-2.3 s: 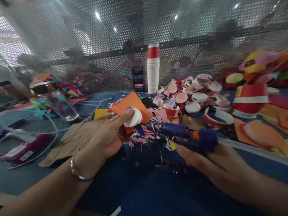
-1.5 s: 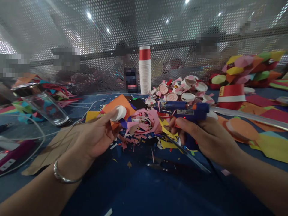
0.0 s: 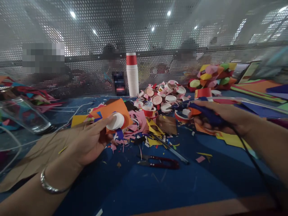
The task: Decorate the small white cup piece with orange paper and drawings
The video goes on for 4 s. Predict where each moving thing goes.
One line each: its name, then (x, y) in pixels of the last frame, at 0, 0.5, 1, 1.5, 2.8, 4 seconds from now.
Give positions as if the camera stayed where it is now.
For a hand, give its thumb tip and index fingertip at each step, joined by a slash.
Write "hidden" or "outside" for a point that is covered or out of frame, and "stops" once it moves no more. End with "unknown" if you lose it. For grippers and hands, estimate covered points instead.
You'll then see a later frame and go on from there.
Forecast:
white cup base with orange paper: (116, 117) (119, 119) (118, 119) (118, 118) (122, 122) (121, 120)
blue hot glue gun: (207, 114) (214, 119) (212, 108) hidden hidden (210, 123)
orange paper square with round bump: (206, 127) (206, 127) (206, 127) hidden (183, 129) (183, 129)
red and white cut cup ring: (184, 116) (184, 116) (184, 116) hidden hidden (196, 112)
left hand: (114, 118)/(117, 119) (118, 119)/(119, 120) (115, 119)/(119, 121) (117, 119)/(120, 122) (118, 120)/(123, 121) (121, 120)/(122, 122)
right hand: (191, 103)/(191, 117) (200, 113)/(202, 122) (200, 104)/(205, 112) unknown

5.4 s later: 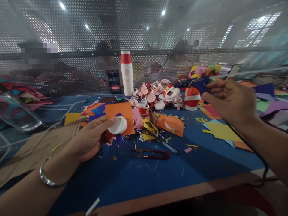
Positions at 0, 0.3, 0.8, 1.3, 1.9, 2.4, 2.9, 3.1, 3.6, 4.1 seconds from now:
white cup base with orange paper: (119, 121) (119, 121) (119, 122) (120, 122) (119, 122) (120, 122) (124, 123) (127, 126) (131, 131) (131, 129)
blue hot glue gun: (198, 85) (188, 111) (181, 126) (179, 118) (179, 120) stops
red and white cut cup ring: (172, 94) (158, 118) (166, 127) (165, 122) (170, 115) (175, 107) stops
left hand: (120, 119)/(120, 123) (121, 119)/(121, 122) (121, 119)/(120, 124) (120, 119)/(121, 123) (121, 119)/(122, 122) (121, 119)/(122, 123) (125, 122)/(126, 123) (129, 127)/(130, 127) (133, 132)/(136, 129) (131, 136)/(130, 131)
right hand: (201, 96)/(205, 89) (197, 116)/(197, 114) (180, 135)/(186, 125) (176, 122)/(181, 112) (159, 118)/(160, 121) (174, 108)/(175, 110) (136, 122)/(142, 131) (134, 127)/(140, 135) (136, 132)/(136, 134) (137, 134)/(137, 134)

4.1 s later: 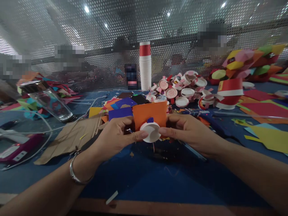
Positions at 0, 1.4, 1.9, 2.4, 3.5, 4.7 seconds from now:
white cup base with orange paper: (150, 125) (154, 134) (148, 123) (140, 113) (136, 110) (134, 109)
red-handled thread snips: (171, 158) (171, 158) (171, 158) (171, 158) (171, 158) (159, 138)
left hand: (150, 132)/(148, 127) (154, 138)/(136, 142) (147, 124)/(147, 122) (135, 113)/(139, 113) (135, 114)/(135, 113) (134, 115)/(135, 113)
right hand: (157, 131)/(156, 131) (161, 124)/(160, 125) (165, 116)/(166, 119) (153, 129)/(157, 139) (159, 141)/(163, 146) (162, 138)/(166, 143)

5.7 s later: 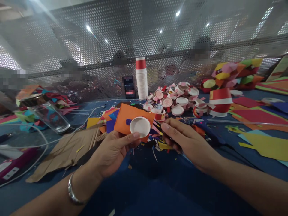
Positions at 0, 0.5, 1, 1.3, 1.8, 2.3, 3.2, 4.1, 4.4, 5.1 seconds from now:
white cup base with orange paper: (137, 124) (143, 129) (143, 131) (143, 131) (143, 130) (143, 130) (139, 124) (137, 121) (143, 125) (145, 128)
left hand: (142, 132)/(140, 123) (150, 136)/(147, 127) (151, 139)/(149, 131) (152, 139)/(150, 130) (152, 139)/(150, 132) (151, 139)/(148, 135) (142, 132)/(138, 125) (139, 128)/(134, 121) (143, 134)/(139, 128) (144, 135)/(141, 127)
right hand: (161, 122)/(166, 136) (157, 125)/(160, 136) (158, 126)/(161, 136) (159, 125)/(162, 137) (158, 123)/(161, 136) (159, 124)/(163, 136) stops

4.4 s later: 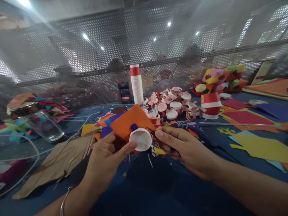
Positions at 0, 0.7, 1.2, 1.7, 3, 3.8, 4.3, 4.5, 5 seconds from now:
white cup base with orange paper: (137, 132) (139, 134) (138, 135) (139, 136) (139, 138) (140, 139) (136, 137) (140, 140) (140, 142)
red-handled thread snips: (154, 133) (154, 135) (154, 136) (153, 137) (154, 140) (154, 141) (153, 131) (153, 131) (155, 126)
left hand: (137, 141)/(134, 135) (138, 142)/(136, 134) (136, 140)/(136, 135) (137, 141)/(137, 137) (137, 141)/(138, 135) (137, 141)/(139, 137) (134, 138)/(136, 137) (141, 146)/(140, 137) (142, 148)/(142, 145)
right hand: (153, 131)/(158, 143) (153, 131)/(157, 143) (152, 133)/(157, 145) (152, 134)/(156, 146) (150, 137)/(154, 148) (149, 137)/(157, 149) (153, 132)/(158, 142) (152, 134)/(157, 141) (155, 128)/(155, 130)

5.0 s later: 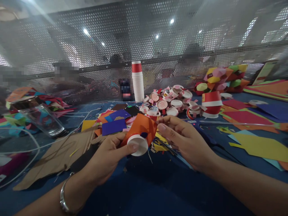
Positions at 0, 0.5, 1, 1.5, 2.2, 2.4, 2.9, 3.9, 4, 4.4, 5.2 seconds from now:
white cup base with orange paper: (140, 138) (146, 145) (146, 148) (142, 147) (140, 142) (136, 136) (133, 131) (137, 136) stops
red-handled thread snips: (156, 122) (155, 127) (153, 130) (154, 130) (154, 133) (155, 131) (154, 135) (157, 133) (158, 133) stops
left hand: (142, 144)/(142, 141) (147, 155)/(151, 147) (147, 157)/(151, 150) (146, 156)/(151, 148) (143, 150)/(148, 140) (139, 144)/(142, 134) (138, 137)/(134, 126) (133, 131)/(133, 131) (134, 132)/(135, 130) stops
right hand: (156, 124)/(156, 127) (151, 132)/(157, 134) (147, 138)/(155, 137) (149, 139)/(155, 135) (150, 140)/(156, 136) (152, 138)/(156, 137) (151, 138)/(154, 145) (147, 138)/(154, 141) (146, 139)/(153, 140) (149, 139)/(158, 141) (148, 139)/(154, 140)

